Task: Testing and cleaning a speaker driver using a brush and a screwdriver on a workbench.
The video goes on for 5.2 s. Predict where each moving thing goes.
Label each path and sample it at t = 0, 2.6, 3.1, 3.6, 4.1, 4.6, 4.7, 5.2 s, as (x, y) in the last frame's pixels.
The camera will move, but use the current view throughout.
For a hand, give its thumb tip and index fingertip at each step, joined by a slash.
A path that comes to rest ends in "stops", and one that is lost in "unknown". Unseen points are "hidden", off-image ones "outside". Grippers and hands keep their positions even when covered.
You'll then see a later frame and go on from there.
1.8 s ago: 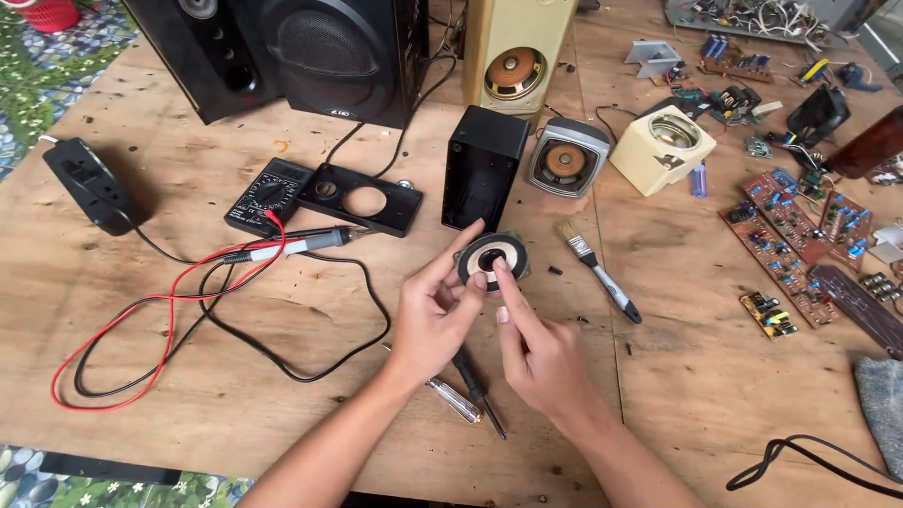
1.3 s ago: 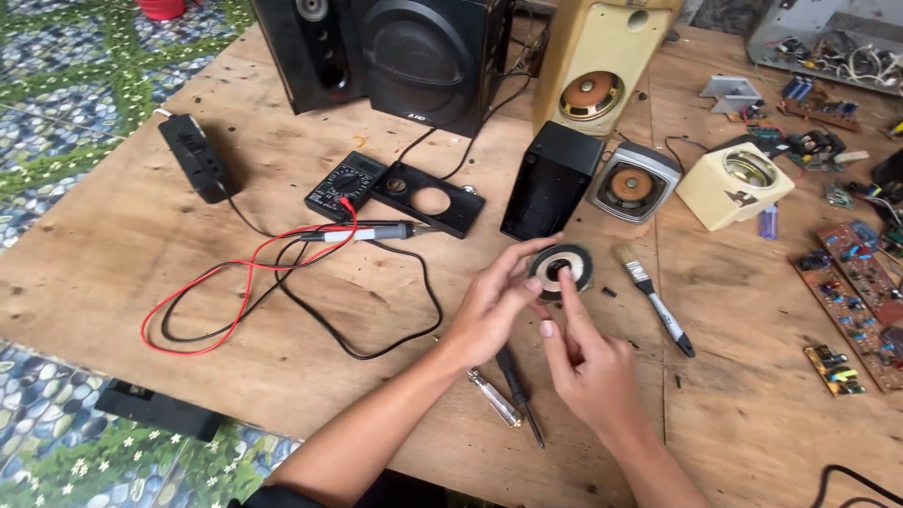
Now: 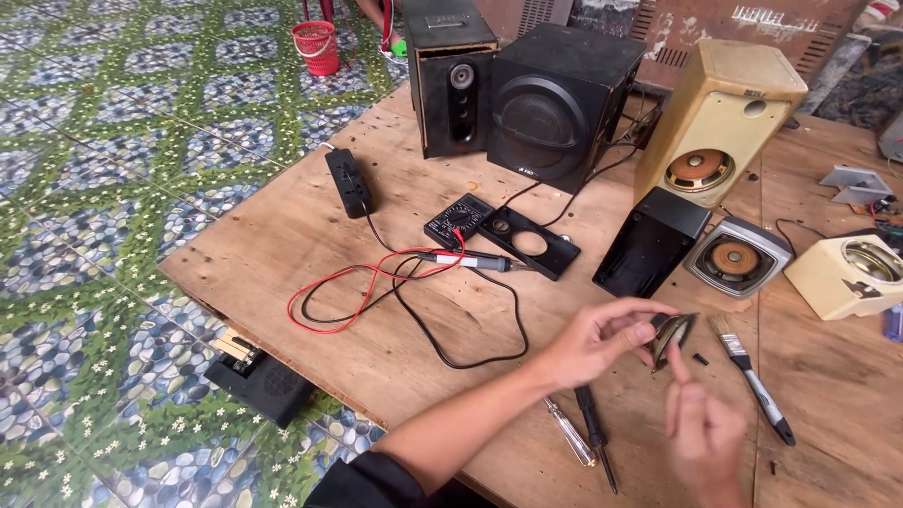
small black-rimmed speaker driver with cream cone: (672, 339) (648, 370) (627, 341) (668, 348) (659, 352) (662, 359) (661, 359) (655, 363)
left hand: (654, 338)/(676, 314) (636, 352)/(636, 362) (597, 311)/(622, 329) (640, 349)/(653, 323) (644, 350)/(658, 328) (649, 356)/(658, 338) stops
right hand: (689, 387)/(666, 441) (645, 375)/(643, 372) (642, 341)/(620, 343) (708, 362)/(674, 350) (695, 361)/(662, 348) (672, 367)/(661, 361) (669, 369)/(666, 354) (665, 370)/(668, 346)

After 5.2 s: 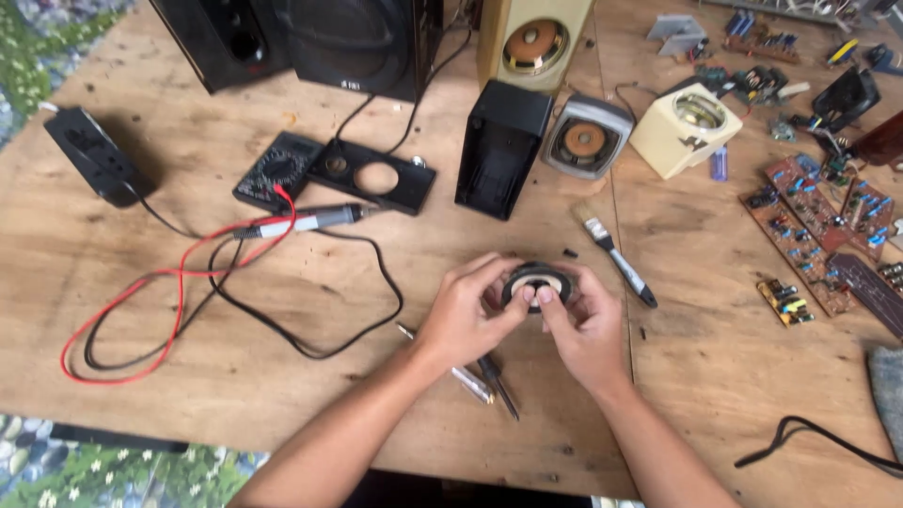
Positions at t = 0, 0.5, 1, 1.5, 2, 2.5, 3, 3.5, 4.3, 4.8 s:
small black-rimmed speaker driver with cream cone: (536, 288) (538, 288) (524, 297) (533, 289) (531, 298) (530, 299) (530, 299) (531, 295) (525, 315) (532, 312)
left hand: (528, 287)/(534, 264) (527, 288)/(536, 262) (533, 293)/(534, 283) (521, 298)/(516, 260) (536, 299)/(535, 295) (534, 300)/(532, 301) (535, 303)/(532, 300) (525, 297)/(539, 296) (525, 314)/(527, 313) (529, 318)/(533, 310)
right hand: (548, 289)/(546, 262) (546, 293)/(545, 260) (530, 306)/(533, 269) (542, 293)/(541, 263) (538, 300)/(535, 272) (536, 299)/(531, 271) (539, 301)/(535, 272) (532, 304)/(533, 271) (529, 324)/(526, 296) (533, 321)/(530, 295)

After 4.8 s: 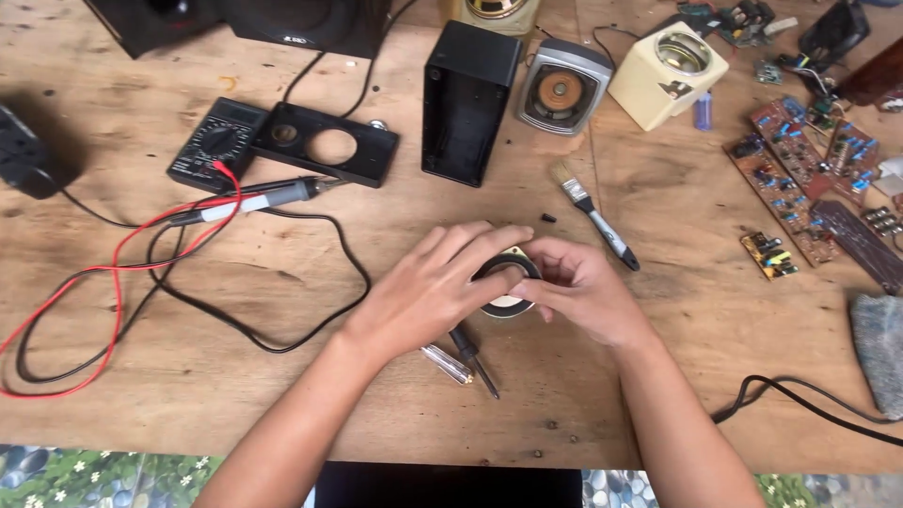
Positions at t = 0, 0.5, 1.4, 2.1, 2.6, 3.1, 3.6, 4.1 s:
small black-rimmed speaker driver with cream cone: (506, 284) (509, 299) (516, 294) (513, 310) (530, 329) (543, 331) (553, 359) (569, 376)
left hand: (503, 291)/(507, 283) (502, 291)/(502, 291) (492, 291)/(511, 285) (488, 299)/(505, 295) (516, 309)/(516, 306) (530, 308)/(527, 311) (547, 332)/(530, 330) (559, 353)/(538, 344)
right hand: (509, 292)/(505, 264) (512, 296)/(514, 281) (516, 295)/(513, 276) (513, 307)/(511, 289) (528, 318)/(523, 308) (540, 320)/(550, 325) (545, 343)/(566, 334) (556, 356)/(560, 352)

